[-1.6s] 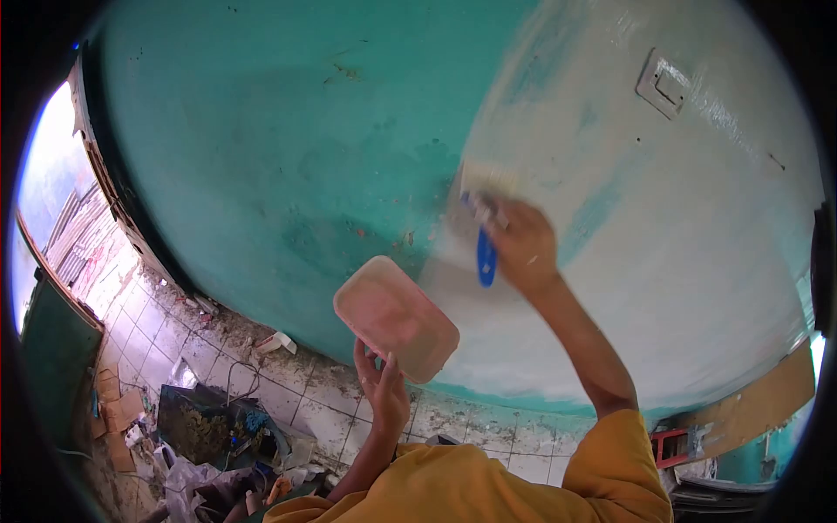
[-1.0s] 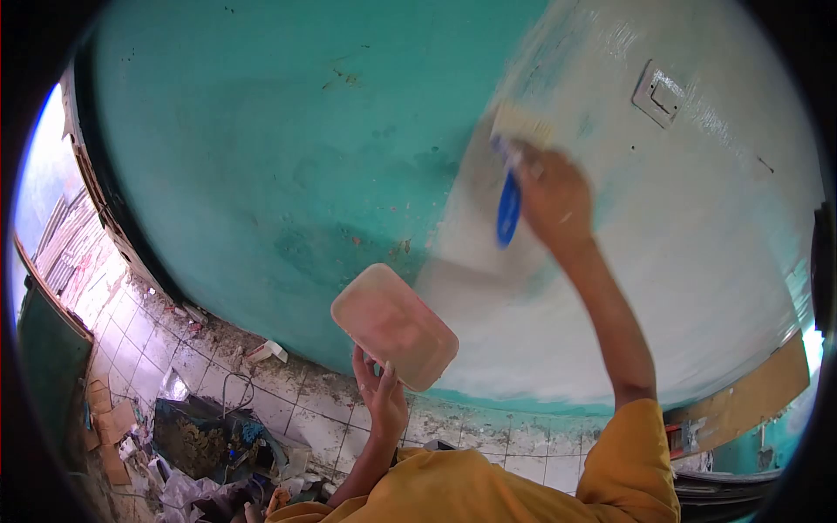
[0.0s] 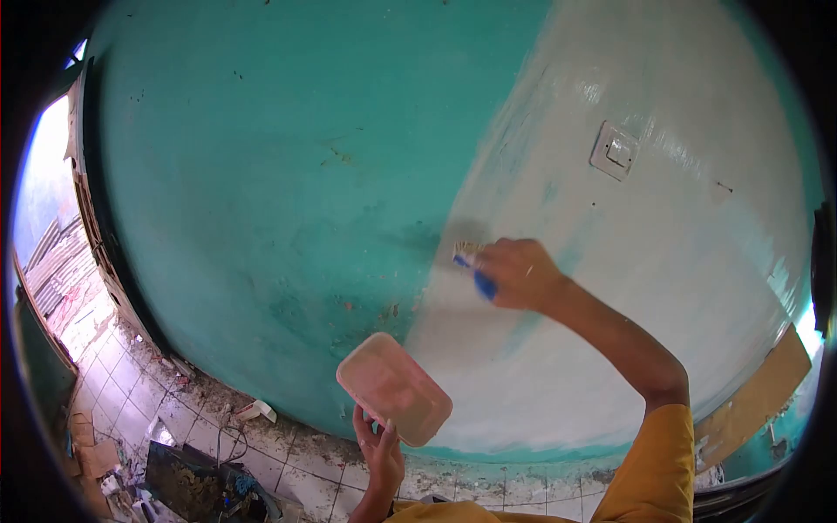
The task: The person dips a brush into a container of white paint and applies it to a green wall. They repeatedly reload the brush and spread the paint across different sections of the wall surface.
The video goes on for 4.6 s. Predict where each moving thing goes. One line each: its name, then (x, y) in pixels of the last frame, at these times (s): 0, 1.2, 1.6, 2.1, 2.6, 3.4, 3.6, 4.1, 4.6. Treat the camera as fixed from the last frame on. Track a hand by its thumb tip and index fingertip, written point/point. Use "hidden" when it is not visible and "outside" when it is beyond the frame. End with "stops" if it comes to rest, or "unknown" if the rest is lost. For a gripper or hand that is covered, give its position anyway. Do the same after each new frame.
blue-handled paintbrush: (473, 268) (494, 194) (567, 39) (495, 177) (527, 104) (476, 247) (444, 311) (436, 323) (477, 276)
pink plastic paint container: (394, 388) (406, 394) (414, 393) (408, 394) (401, 399) (393, 395) (388, 394) (369, 405) (364, 411)
left hand: (392, 424)/(363, 401) (406, 431)/(375, 407) (411, 425)/(384, 403) (406, 426)/(377, 403) (398, 433)/(370, 409) (392, 432)/(362, 408) (386, 430)/(355, 407) (370, 438)/(340, 416) (366, 443)/(337, 423)
right hand: (486, 280)/(470, 260) (513, 200)/(490, 180) (560, 45)/(582, 59) (498, 191)/(497, 178) (542, 114)/(532, 100) (491, 252)/(474, 230) (462, 326)/(449, 308) (449, 325)/(429, 305) (474, 283)/(465, 264)

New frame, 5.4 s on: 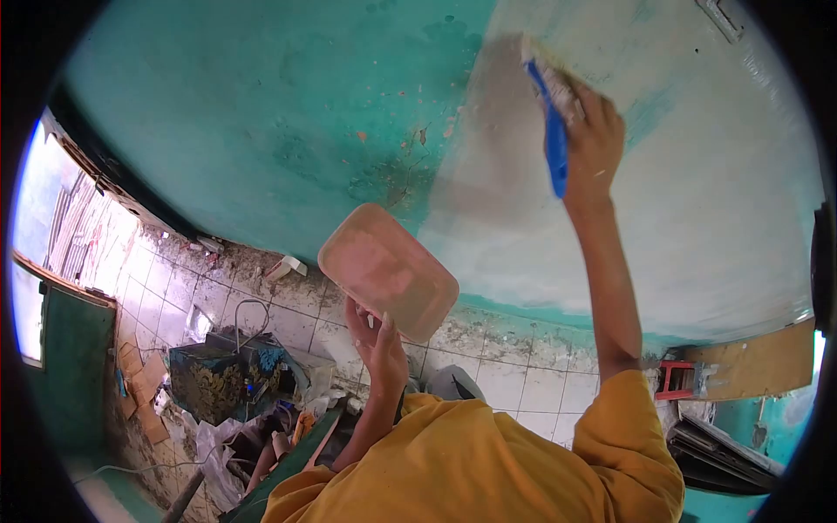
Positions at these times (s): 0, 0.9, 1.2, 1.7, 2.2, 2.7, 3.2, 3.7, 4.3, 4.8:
blue-handled paintbrush: (552, 107) (476, 203) (478, 240) (567, 314) (580, 346) (660, 373) (657, 353) (691, 325) (749, 300) (707, 308)
pink plastic paint container: (388, 272) (385, 278) (382, 270) (433, 256) (540, 292) (619, 325) (624, 328) (654, 317) (679, 307) (686, 329)
left hand: (389, 317)/(356, 287) (386, 323)/(352, 295) (383, 316)/(349, 285) (433, 305)/(393, 263) (543, 350)/(499, 291) (616, 371)/(590, 330) (627, 365)/(597, 329) unknown
right hand: (557, 111)/(551, 81) (483, 209)/(473, 187) (473, 239)/(476, 223) (572, 317)/(567, 309) (567, 347)/(572, 337) (661, 370)/(654, 369) (669, 356)/(656, 347) (700, 332)/(691, 327) (750, 314)/(747, 303) (712, 314)/(707, 308)

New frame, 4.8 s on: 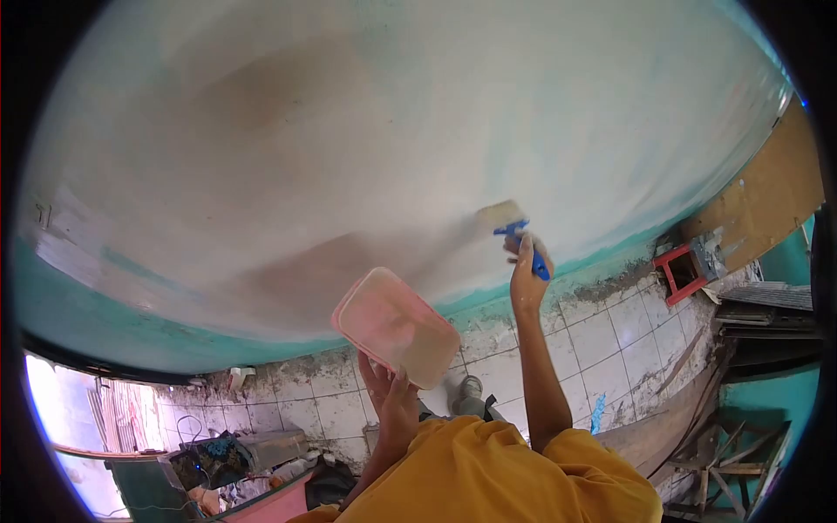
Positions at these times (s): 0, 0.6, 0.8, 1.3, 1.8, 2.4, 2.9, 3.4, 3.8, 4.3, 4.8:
blue-handled paintbrush: (514, 233) (510, 233) (507, 254) (517, 217) (531, 211) (522, 266) (574, 335) (631, 322) (645, 306) (670, 229) (689, 117)
pink plastic paint container: (395, 328) (383, 322) (375, 322) (373, 330) (371, 330) (402, 311) (494, 291) (547, 293) (551, 292) (539, 272) (549, 268)
left hand: (403, 371)/(367, 341) (381, 362)/(358, 332) (369, 361)/(359, 332) (362, 366)/(364, 334) (357, 365)/(369, 339) (394, 353)/(381, 320) (514, 347)/(475, 305) (570, 345)/(526, 311) (566, 334)/(535, 311) (546, 315)/(519, 287) (559, 310)/(529, 284)
right hand: (531, 237)/(520, 231) (529, 249)/(521, 233) (522, 257)/(513, 248) (539, 239)/(529, 223) (554, 229)/(541, 214) (537, 275)/(528, 269) (610, 319)/(590, 327) (649, 304)/(640, 325) (670, 285)/(655, 301) (691, 232)/(681, 237) (706, 139)/(698, 136)

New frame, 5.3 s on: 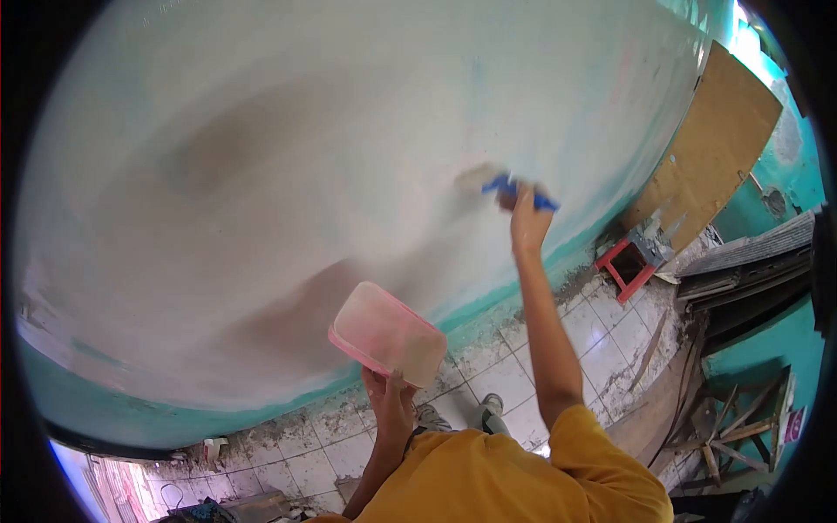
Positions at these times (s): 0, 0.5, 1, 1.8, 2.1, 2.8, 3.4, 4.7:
blue-handled paintbrush: (502, 186) (499, 201) (514, 85) (495, 89) (480, 202) (472, 160) (478, 299) (609, 276)
pink plastic paint container: (387, 333) (376, 342) (363, 344) (360, 345) (359, 343) (359, 341) (365, 325) (524, 278)
left hand: (398, 371)/(378, 353) (386, 377)/(366, 359) (372, 380)/(355, 361) (368, 379)/(353, 362) (366, 376)/(351, 360) (364, 375)/(351, 359) (378, 365)/(351, 338) (544, 312)/(512, 301)
right hand: (524, 182)/(513, 187) (524, 212)/(514, 205) (551, 93)/(531, 87) (529, 96)/(512, 90) (506, 212)/(497, 206) (507, 174)/(491, 167) (506, 297)/(494, 302) (625, 259)/(619, 264)

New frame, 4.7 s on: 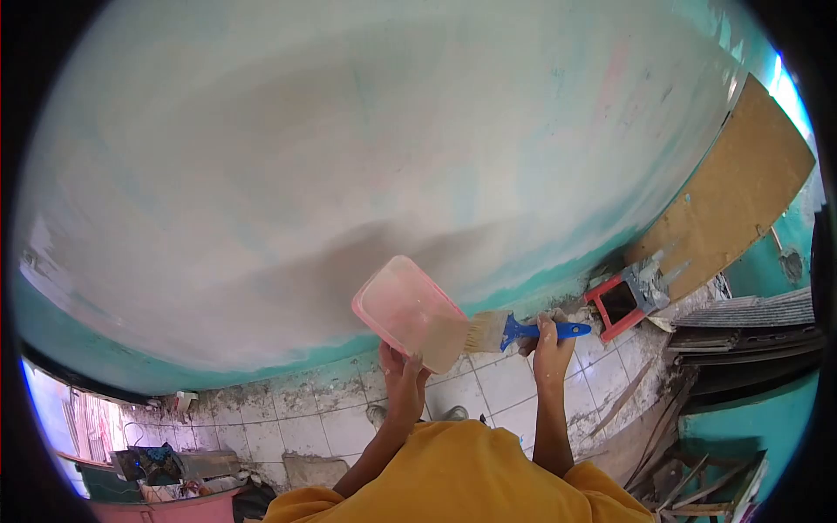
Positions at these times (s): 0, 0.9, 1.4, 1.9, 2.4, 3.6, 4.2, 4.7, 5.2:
blue-handled paintbrush: (517, 331) (572, 167) (532, 223) (559, 144) (549, 179) (536, 219) (565, 163) (553, 187) (510, 265)
pink plastic paint container: (409, 312) (413, 296) (382, 288) (382, 291) (373, 301) (376, 306) (423, 294) (436, 284) (409, 302)
left hand: (416, 354)/(397, 332) (414, 338)/(395, 311) (380, 327)/(363, 299) (377, 328)/(366, 301) (366, 334)/(360, 307) (365, 335)/(361, 309) (422, 323)/(413, 299) (440, 320)/(426, 293) (408, 334)/(399, 309)
right hand: (543, 315)/(537, 320) (600, 187)/(588, 176) (549, 228)/(542, 225) (585, 161)/(575, 155) (570, 186)/(560, 184) (551, 232)/(544, 227) (589, 180)/(577, 174) (570, 190)/(562, 189) (521, 267)/(515, 266)

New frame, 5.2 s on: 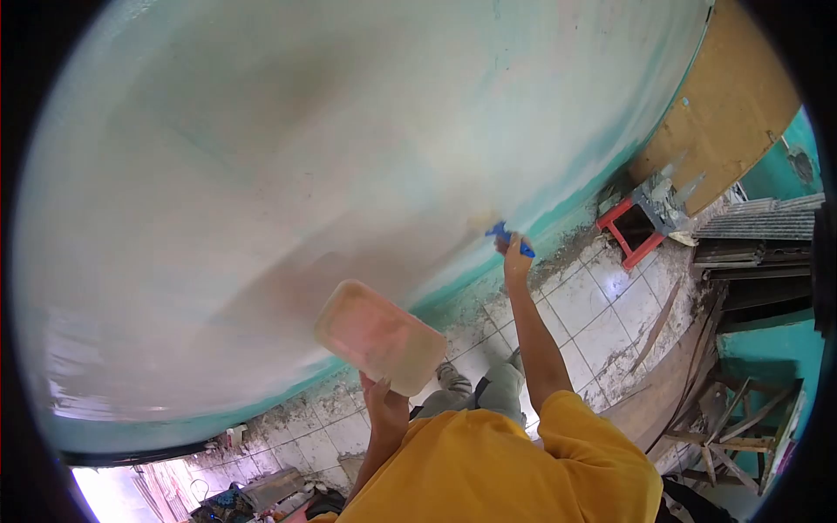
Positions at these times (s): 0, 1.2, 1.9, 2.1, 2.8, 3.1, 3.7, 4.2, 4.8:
blue-handled paintbrush: (502, 233) (505, 192) (500, 195) (490, 224) (511, 206) (497, 246) (508, 208) (511, 206) (503, 236)
pink plastic paint container: (381, 337) (385, 361) (390, 363) (387, 365) (409, 367) (434, 374) (446, 407) (449, 407) (451, 412)
left hand: (386, 380)/(374, 343) (387, 395)/(381, 363) (389, 399)/(383, 366) (387, 400)/(382, 368) (412, 401)/(400, 369) (444, 407)/(426, 380) (456, 437)/(438, 410) (461, 435)/(439, 409) (463, 438)/(445, 418)
right hand: (515, 232)/(509, 232) (531, 205)/(518, 200) (524, 206)/(513, 200) (510, 235)/(501, 229) (529, 224)/(518, 213) (512, 250)/(505, 245) (527, 228)/(520, 218) (529, 225)/(522, 215) (518, 244)/(511, 238)

